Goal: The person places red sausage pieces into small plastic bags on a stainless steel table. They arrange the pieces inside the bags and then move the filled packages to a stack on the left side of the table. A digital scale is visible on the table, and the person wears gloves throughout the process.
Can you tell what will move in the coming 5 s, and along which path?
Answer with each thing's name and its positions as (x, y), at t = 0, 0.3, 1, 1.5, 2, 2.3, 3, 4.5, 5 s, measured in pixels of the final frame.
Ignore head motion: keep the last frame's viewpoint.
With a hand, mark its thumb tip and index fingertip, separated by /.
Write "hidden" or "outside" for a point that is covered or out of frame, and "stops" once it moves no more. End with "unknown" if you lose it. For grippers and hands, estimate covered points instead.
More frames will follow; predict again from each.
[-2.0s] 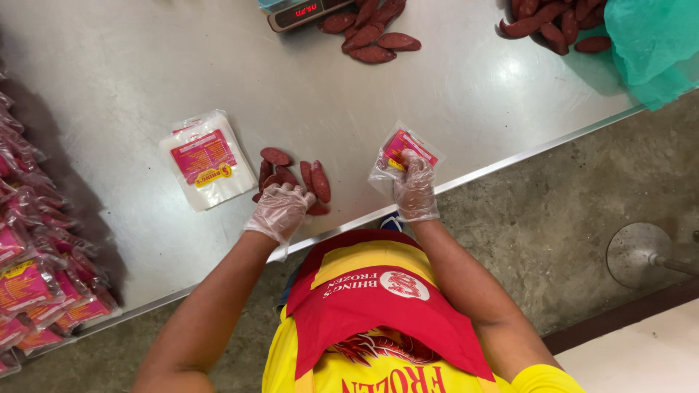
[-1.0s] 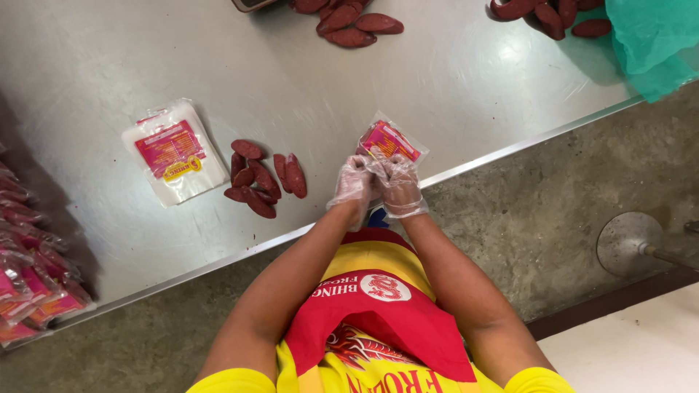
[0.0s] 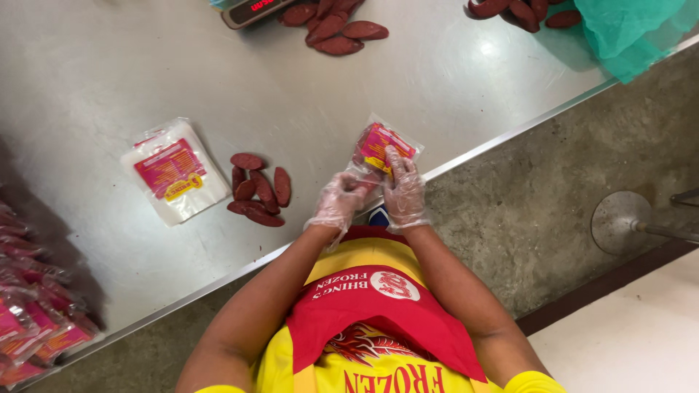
clear plastic bag with pink label: (383, 154) (378, 150) (383, 160) (381, 159) (377, 168) (372, 167) (371, 160) (379, 153) (372, 157)
red sausage slice: (282, 187) (282, 187) (282, 187) (282, 187) (282, 187) (282, 187) (282, 187) (324, 189) (275, 203)
red sausage slice: (241, 207) (241, 207) (248, 211) (253, 214) (283, 220) (364, 207) hidden hidden hidden
left hand: (363, 190)/(358, 181) (374, 189)/(370, 189) (259, 229)/(265, 213) (256, 220)/(249, 202) (277, 221)/(276, 221) (360, 222)/(359, 207) (361, 187)/(361, 178) (325, 190)/(317, 185) (357, 183)/(357, 178)
right hand: (390, 175)/(388, 148) (382, 190)/(373, 164) (409, 173)/(402, 162) (405, 166)/(396, 161) (399, 171)/(389, 166) (399, 175)/(389, 173) (352, 197)/(334, 189) (374, 181)/(375, 156) (364, 185)/(364, 177)

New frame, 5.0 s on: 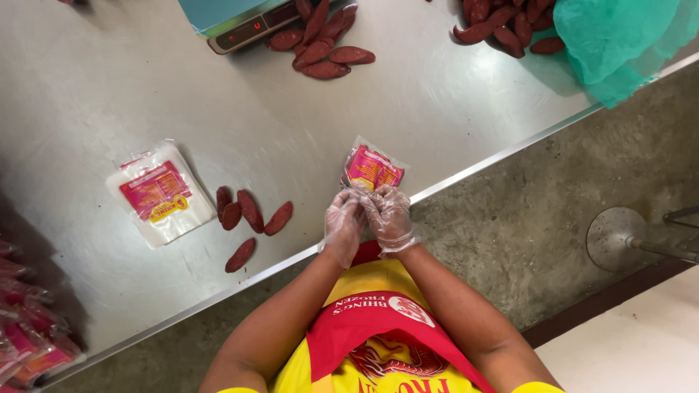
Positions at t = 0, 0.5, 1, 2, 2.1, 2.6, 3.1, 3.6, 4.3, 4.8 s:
red sausage slice: (278, 217) (278, 217) (278, 217) (278, 217) (278, 217) (278, 217) (278, 217) (313, 216) (356, 214) hidden
red sausage slice: (224, 201) (224, 201) (224, 201) (226, 195) (224, 195) (264, 204) hidden hidden hidden hidden
left hand: (357, 197)/(357, 192) (261, 211)/(254, 196) (245, 229)/(230, 223) (249, 203)/(236, 187) (239, 203)/(230, 188) (266, 213)/(259, 204) (361, 206)/(364, 200) (303, 217)/(304, 203) (351, 220)/(360, 207) (357, 206)/(356, 204)
right hand: (364, 200)/(364, 192) (358, 206)/(360, 179) (357, 203)/(352, 179) (364, 205)/(351, 183) (362, 200)/(351, 174) (369, 200)/(373, 168) (362, 208)/(359, 192) (363, 203)/(362, 184) (366, 204)/(364, 187) (365, 208)/(361, 193)

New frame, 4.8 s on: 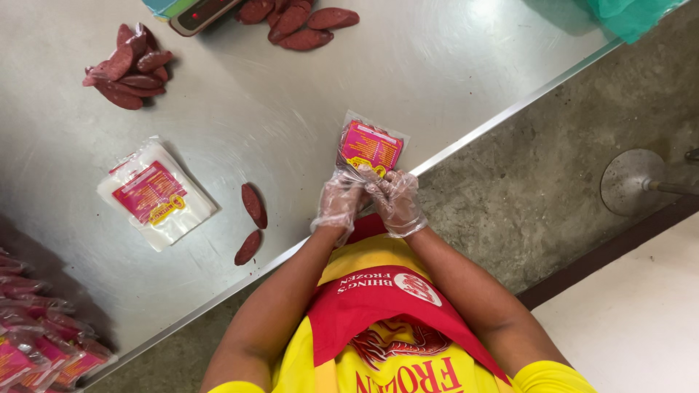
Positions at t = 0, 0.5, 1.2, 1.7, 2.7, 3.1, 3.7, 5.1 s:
clear plastic bag with pink label: (370, 150) (372, 146) (370, 147) (371, 147) (373, 147) (377, 140) (376, 145) (381, 159)
red sausage slice: (255, 205) (255, 205) (255, 205) (271, 206) hidden hidden hidden hidden
left hand: (364, 184)/(362, 182) (351, 151)/(348, 139) (344, 163)/(347, 147) (282, 212)/(267, 198) (373, 182)/(374, 172) (376, 181)/(375, 175) (263, 254)/(257, 243) (358, 179)/(364, 170)
right hand: (371, 186)/(366, 171) (371, 183)/(365, 166) (370, 182)/(363, 167) (376, 181)/(378, 154) (369, 185)/(362, 169) (378, 177)/(370, 169) (377, 173)/(376, 154) (402, 187)/(391, 159)

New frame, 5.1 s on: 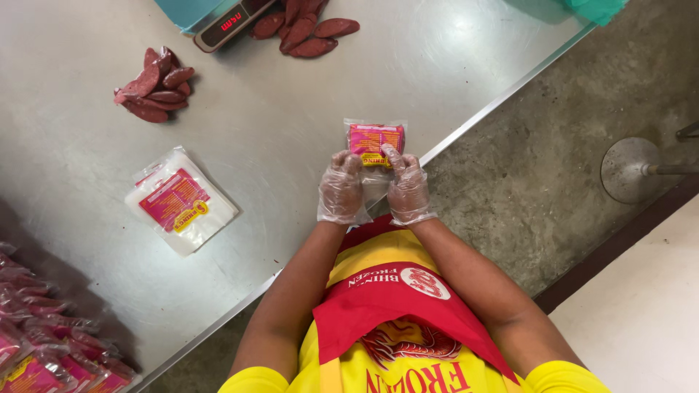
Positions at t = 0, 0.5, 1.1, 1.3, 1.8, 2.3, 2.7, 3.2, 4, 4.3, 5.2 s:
clear plastic bag with pink label: (375, 148) (378, 160) (389, 146) (389, 136) (419, 178) (389, 163) (384, 160) (367, 191) (374, 171) (381, 167) (96, 212)
left hand: (354, 170)/(359, 159) (355, 159)/(364, 150) (385, 140)/(388, 142) (384, 139)/(381, 141) (411, 165)/(416, 149) (363, 145)/(381, 147) (365, 157)/(364, 154) (351, 190)/(355, 185) (364, 183)/(358, 158) (370, 170)/(362, 164) (104, 224)/(104, 217)
right hand: (397, 175)/(384, 148) (395, 154)/(388, 136) (417, 112)/(409, 95) (402, 108)/(373, 114) (408, 161)/(382, 182) (392, 145)/(392, 139) (393, 149)/(392, 142) (377, 177)/(374, 178) (379, 154)/(370, 134) (383, 185)/(368, 157) (271, 164)/(278, 166)

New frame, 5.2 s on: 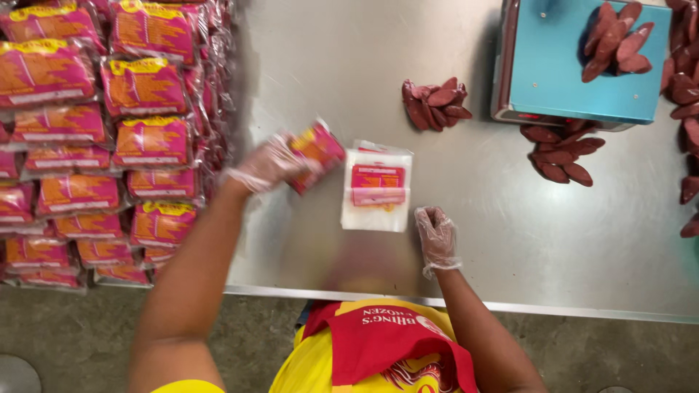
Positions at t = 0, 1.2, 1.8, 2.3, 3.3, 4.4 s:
clear plastic bag with pink label: hidden hidden hidden (378, 207) (408, 225) (231, 272)
clear plastic bag with pink label: hidden hidden hidden hidden (445, 243) (308, 245)
bunch of red sausage slices: (436, 104) (436, 104) (470, 160) (436, 282) (446, 290) (446, 290)
left hand: (316, 169)/(308, 158) (369, 68)/(372, 58) (474, 185)/(478, 158) (428, 262)/(434, 238) (476, 250)/(469, 222) (194, 299)/(192, 301)
right hand: (421, 213)/(420, 216) (401, 216)/(406, 217) (422, 231)/(424, 236) (480, 257)/(476, 261) (454, 257)/(451, 258) (320, 252)/(330, 242)

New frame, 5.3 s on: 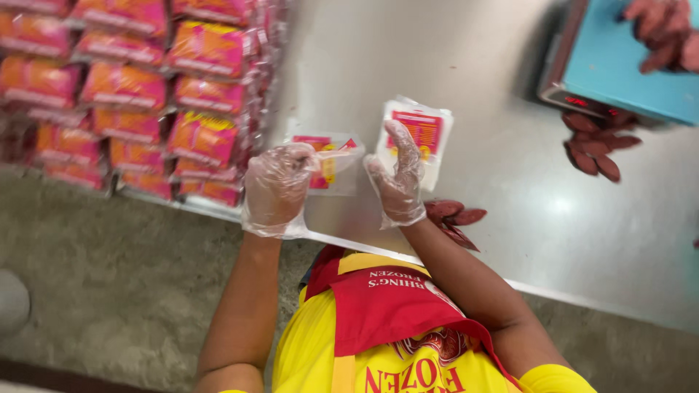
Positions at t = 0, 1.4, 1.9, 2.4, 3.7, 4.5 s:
clear plastic bag with pink label: (333, 154) (590, 288) (538, 252) (546, 255) (518, 245) (537, 240)
left hand: (308, 160)/(309, 156) (581, 267)/(594, 274) (537, 245)/(541, 231) (437, 220)/(437, 204) (485, 243)/(484, 245) (418, 207)/(426, 188)
right hand: (365, 162)/(384, 127) (575, 314)/(589, 308) (547, 253)/(555, 246) (530, 254)/(535, 250) (504, 255)/(513, 238) (518, 239)/(536, 225)

